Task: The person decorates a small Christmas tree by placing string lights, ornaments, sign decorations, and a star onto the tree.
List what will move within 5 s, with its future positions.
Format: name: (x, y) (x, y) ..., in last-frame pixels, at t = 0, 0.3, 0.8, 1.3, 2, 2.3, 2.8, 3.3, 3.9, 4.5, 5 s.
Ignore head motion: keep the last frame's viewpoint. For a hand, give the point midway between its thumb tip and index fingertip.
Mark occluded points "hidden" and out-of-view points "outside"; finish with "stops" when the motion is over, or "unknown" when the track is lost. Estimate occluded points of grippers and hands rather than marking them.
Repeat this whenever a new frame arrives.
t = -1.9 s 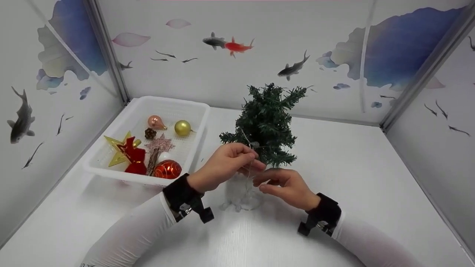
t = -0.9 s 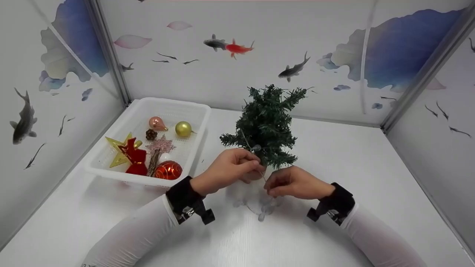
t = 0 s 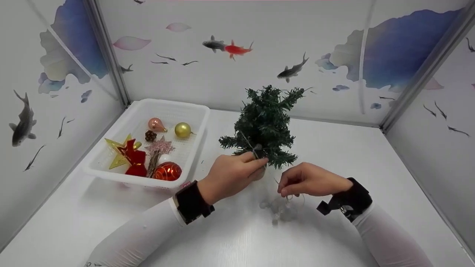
clear string lights: (279, 194) (280, 193) (285, 186) (286, 189) (282, 184) (281, 181) (279, 186) (288, 179) (277, 177) (296, 178) (311, 172)
left hand: (267, 167) (265, 169) (264, 170) (264, 169) (263, 170) (263, 169) (263, 169) (263, 169) (264, 169) (266, 163) (259, 156)
right hand: (285, 192) (286, 190) (291, 180) (303, 185) (300, 183) (294, 174) (301, 182) (311, 173) (282, 180) (309, 182) (320, 168)

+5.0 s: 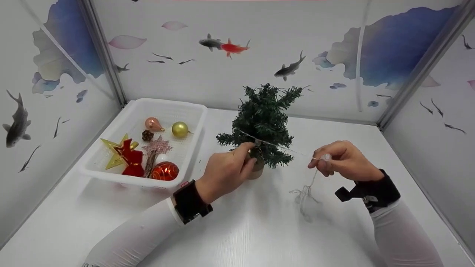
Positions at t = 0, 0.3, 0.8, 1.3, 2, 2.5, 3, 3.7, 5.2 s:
clear string lights: (309, 171) (307, 163) (318, 148) (309, 145) (293, 125) (286, 125) (275, 125) (266, 131) (262, 131)
left hand: (257, 154) (255, 151) (255, 152) (255, 152) (255, 153) (251, 144) (231, 105) (234, 102) (248, 110)
right hand: (318, 166) (320, 154) (327, 138) (322, 123) (302, 110) (294, 111) (289, 110) (279, 103) (263, 99)

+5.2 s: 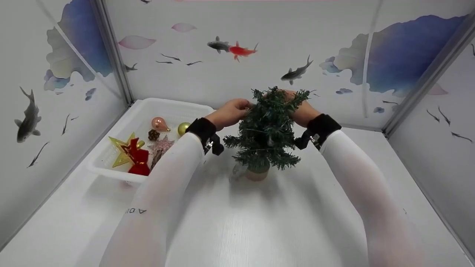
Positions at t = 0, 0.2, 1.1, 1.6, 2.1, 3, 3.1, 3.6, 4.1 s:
clear string lights: (269, 133) (238, 123) (225, 126) (222, 131) (212, 129) (214, 136) (214, 138) (215, 148) (225, 155)
left hand: (255, 112) (251, 113) (236, 118) (232, 121) (225, 114) (226, 113) (226, 114) (228, 122) (234, 133)
right hand: (270, 102) (283, 107) (284, 110) (287, 109) (286, 109) (283, 108) (283, 108) (304, 112) (293, 141)

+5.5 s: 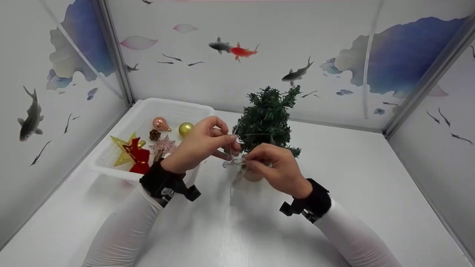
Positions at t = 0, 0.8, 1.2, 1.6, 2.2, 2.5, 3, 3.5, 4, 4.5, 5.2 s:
left hand: (236, 137) (241, 156) (242, 153) (243, 154) (243, 153) (242, 155) (240, 152) (240, 152) (244, 156) stops
right hand: (251, 163) (252, 164) (253, 164) (243, 176) (248, 173) (248, 174) (249, 170) (251, 169) (252, 166) (255, 163) (256, 163)

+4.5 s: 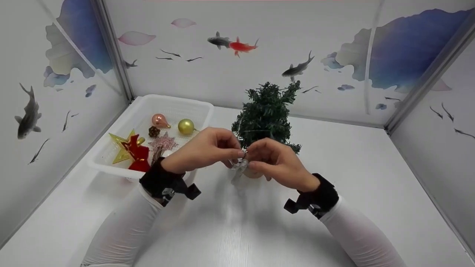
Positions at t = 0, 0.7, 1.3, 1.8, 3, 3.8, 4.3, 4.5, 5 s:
left hand: (245, 155) (246, 153) (246, 164) (248, 162) (242, 169) (236, 164) stops
right hand: (254, 160) (256, 160) (259, 157) (254, 156) (267, 140) (266, 147) (267, 145) (268, 143) (270, 141)

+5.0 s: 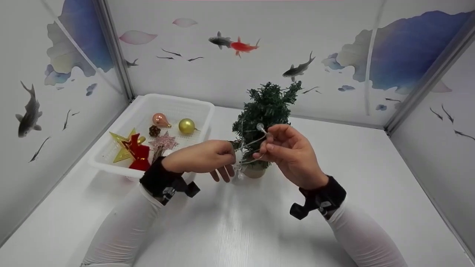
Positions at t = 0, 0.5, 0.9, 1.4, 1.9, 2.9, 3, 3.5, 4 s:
clear string lights: (243, 155) (242, 154) (245, 151) (247, 157) (251, 168) (258, 173) (268, 168) (288, 147) (289, 154)
left hand: (238, 161) (237, 154) (235, 155) (240, 167) (246, 156) (253, 155) (255, 153) (251, 137) (252, 137)
right hand: (271, 141) (272, 142) (273, 142) (268, 152) (265, 178) (276, 187) (287, 179) (315, 150) (311, 158)

